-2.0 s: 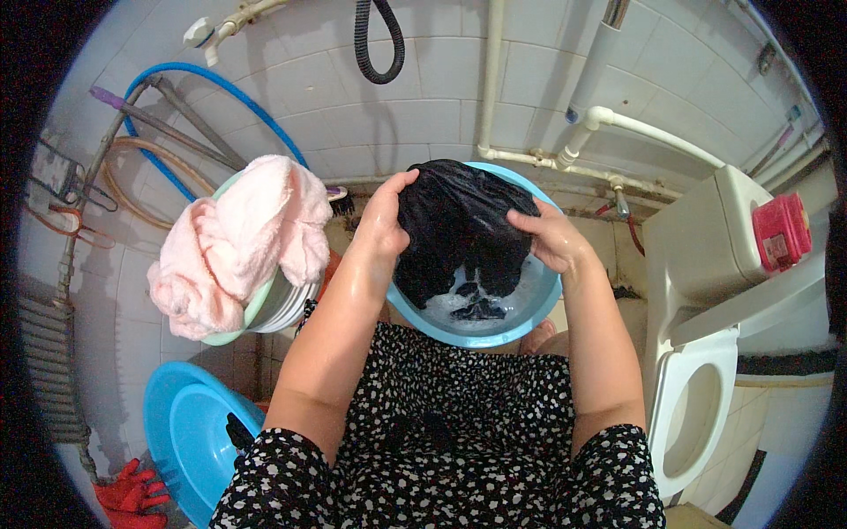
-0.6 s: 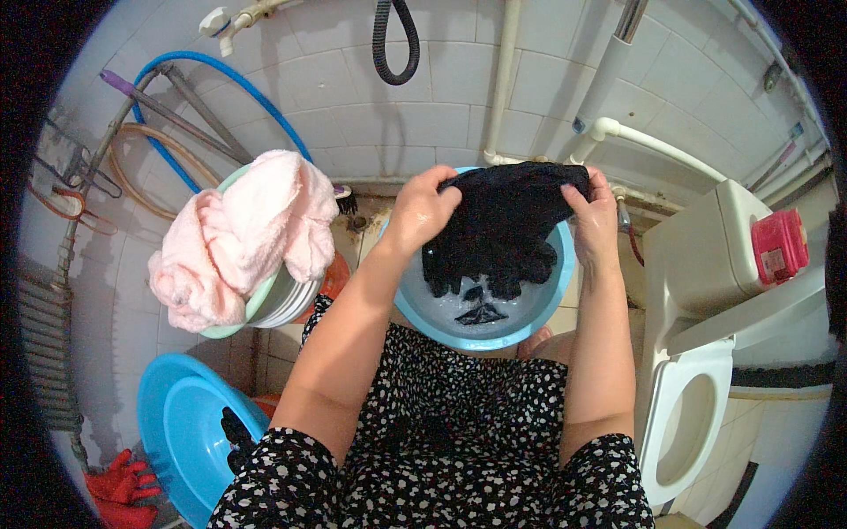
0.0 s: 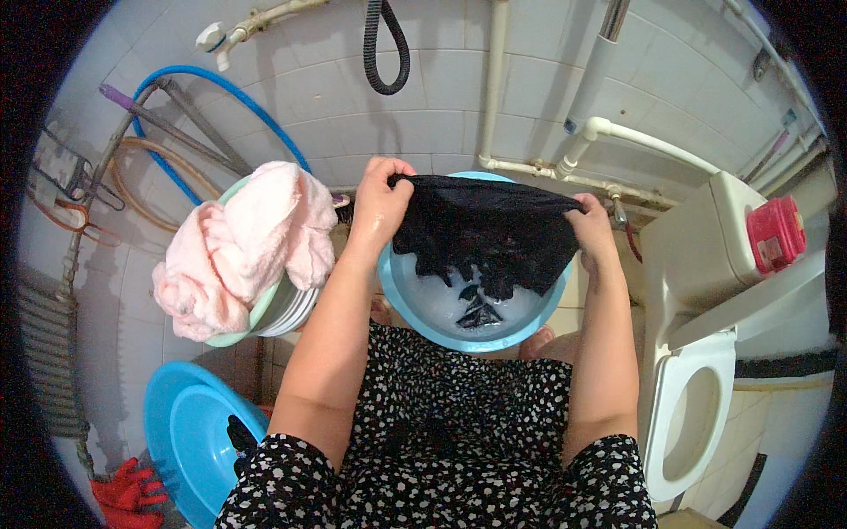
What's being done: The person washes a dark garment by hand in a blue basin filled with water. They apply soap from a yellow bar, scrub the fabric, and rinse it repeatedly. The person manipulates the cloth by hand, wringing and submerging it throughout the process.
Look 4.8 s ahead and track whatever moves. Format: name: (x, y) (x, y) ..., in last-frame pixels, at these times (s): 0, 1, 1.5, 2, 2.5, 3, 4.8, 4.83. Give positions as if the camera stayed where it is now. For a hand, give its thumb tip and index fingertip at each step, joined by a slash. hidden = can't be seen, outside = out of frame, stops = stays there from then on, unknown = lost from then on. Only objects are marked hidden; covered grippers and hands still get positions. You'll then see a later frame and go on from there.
black garment: (484, 230) (510, 237) (525, 237) (482, 223) (481, 237) (487, 241) (480, 236) (481, 237)
left hand: (403, 182)/(405, 173) (456, 207)/(455, 205) (476, 224)/(477, 218) (433, 153)/(450, 145) (443, 180)/(443, 164) (432, 211)/(445, 190) (444, 184)/(462, 185) (446, 183)/(464, 184)
right hand: (565, 210)/(569, 203) (582, 200)/(570, 187) (583, 193)/(572, 180) (537, 226)/(546, 208) (539, 203)/(537, 194) (564, 209)/(549, 182) (528, 188)/(494, 191) (528, 189)/(494, 194)

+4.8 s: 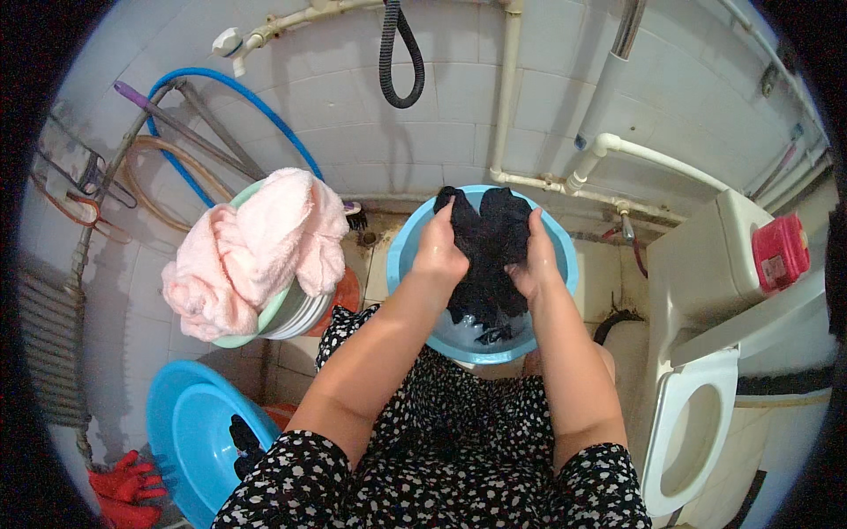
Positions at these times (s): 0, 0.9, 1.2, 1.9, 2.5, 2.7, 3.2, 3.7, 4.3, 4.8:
black garment: (488, 251) (513, 268) (501, 276) (477, 276) (522, 265) (494, 283) (515, 263) (484, 290) (504, 264) (512, 268)
left hand: (456, 197)/(473, 198) (465, 212)/(483, 222) (493, 220)/(506, 222) (464, 199)/(479, 205) (471, 219)/(492, 228) (480, 214)/(494, 223) (469, 219)/(482, 213) (493, 231)/(494, 219) (452, 193)/(466, 204) (456, 201)/(470, 217)
right hand: (536, 204)/(503, 209) (457, 237)/(467, 234) (546, 195)/(522, 211) (484, 220)/(486, 212) (472, 232)/(482, 241) (509, 200)/(508, 215) (426, 262)/(438, 256) (489, 217)/(490, 223) (457, 239)/(469, 215) (471, 239)/(487, 216)

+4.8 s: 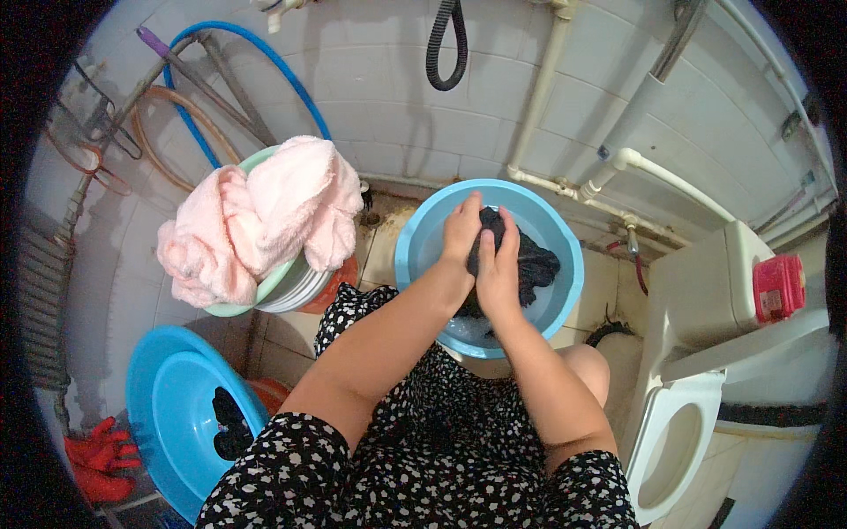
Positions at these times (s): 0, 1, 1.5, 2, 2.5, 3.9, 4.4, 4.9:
black garment: (527, 264) (526, 263) (503, 264) (526, 251) (506, 249) (529, 250) (498, 248) (494, 250)
left hand: (480, 190)/(491, 208) (511, 232)/(530, 229) (501, 215)/(518, 217) (493, 198)/(525, 199) (494, 210)/(515, 210) (513, 231)/(504, 216) (448, 172)/(458, 174) (420, 161)/(431, 159)
right hand: (492, 230)/(509, 210) (546, 222)/(555, 206) (515, 218)/(518, 201) (585, 200)/(569, 187) (504, 222)/(526, 196) (573, 209)/(561, 200) (578, 224)/(577, 219) (564, 249)/(561, 217)

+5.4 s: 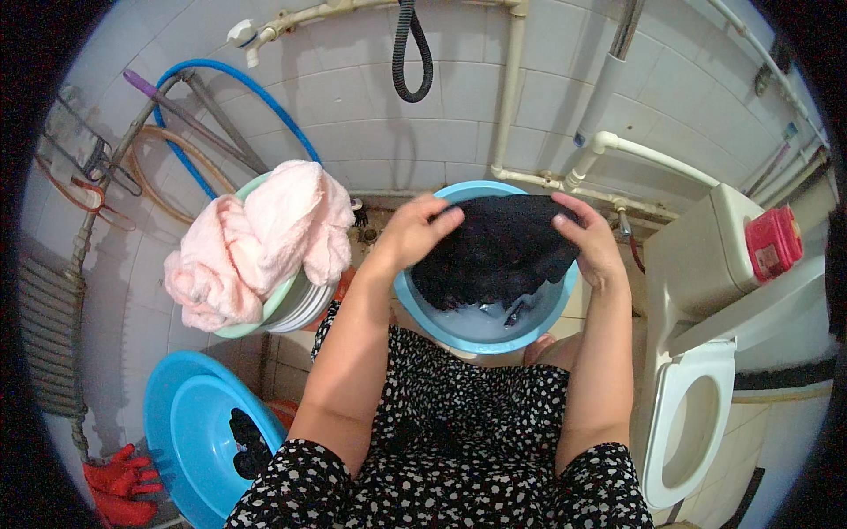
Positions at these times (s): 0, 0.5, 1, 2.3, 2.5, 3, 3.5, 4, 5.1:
black garment: (495, 249) (463, 234) (499, 252) (505, 256) (509, 261) (502, 248) (464, 249) (490, 247) (503, 266)
left hand: (455, 218)/(450, 211) (361, 160)/(395, 137) (457, 193)/(489, 205) (487, 255)/(472, 221) (487, 263)/(482, 244) (452, 196)/(472, 211) (420, 173)/(438, 180) (437, 181)/(479, 193) (476, 189)/(516, 204)
right hand: (552, 226)/(550, 201) (515, 283)/(504, 243) (554, 192)/(544, 191) (537, 242)/(531, 228) (552, 230)/(550, 208) (441, 259)/(463, 261) (493, 251)/(498, 232) (538, 198)/(531, 179) (529, 198)/(536, 191)

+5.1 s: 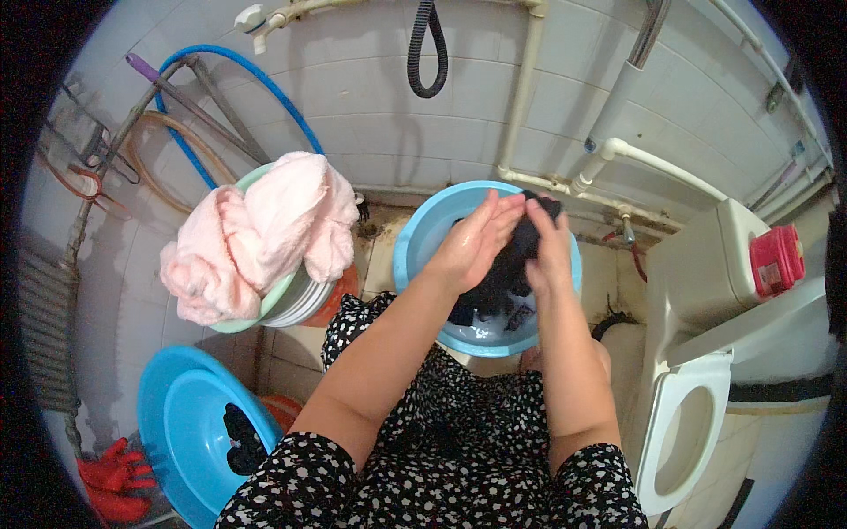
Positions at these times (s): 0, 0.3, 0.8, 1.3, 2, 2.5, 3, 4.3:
black garment: (508, 270) (531, 231) (506, 248) (489, 242) (551, 249) (550, 244) (486, 269) (478, 246)
left hand: (486, 191)/(524, 207) (499, 215)/(529, 267) (494, 215)/(504, 217) (485, 228)/(497, 221) (536, 300)/(524, 206) (513, 261)/(519, 219) (496, 202)/(503, 203) (403, 174)/(422, 181)
right hand: (538, 202)/(545, 195) (571, 194)/(585, 170) (527, 216)/(537, 208) (493, 229)/(504, 216) (634, 197)/(614, 179) (650, 207)/(651, 200) (502, 240)/(507, 216) (536, 236)/(544, 222)

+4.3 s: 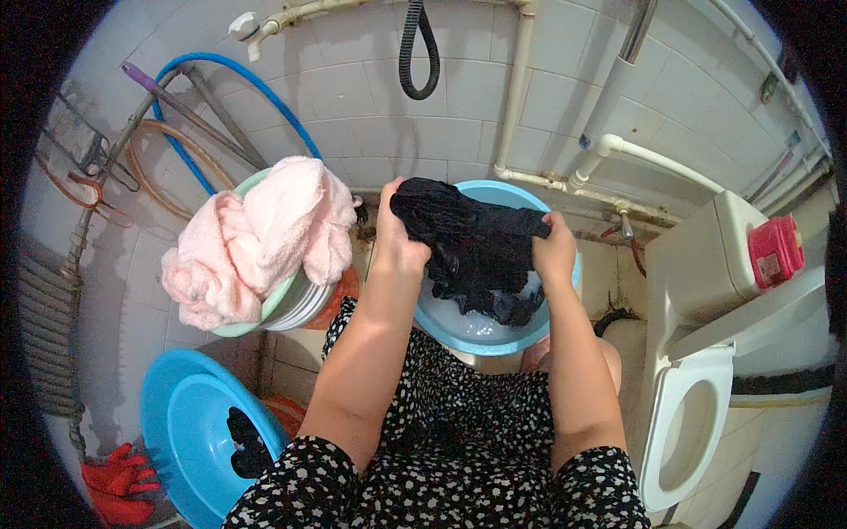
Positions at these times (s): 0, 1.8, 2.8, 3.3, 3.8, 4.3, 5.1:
black garment: (476, 246) (506, 264) (469, 260) (513, 272) (478, 219) (465, 233) (469, 214)
left hand: (400, 176)/(419, 182) (504, 221)/(514, 225) (479, 216)/(496, 226) (543, 256)/(536, 234) (457, 171)/(467, 170) (390, 158)/(407, 159) (465, 192)/(493, 186)
right hand: (534, 234)/(542, 220) (532, 201)/(520, 206) (468, 250)/(475, 241) (577, 182)/(570, 176) (461, 300)/(478, 236) (536, 228)/(534, 209) (467, 271)/(470, 225)

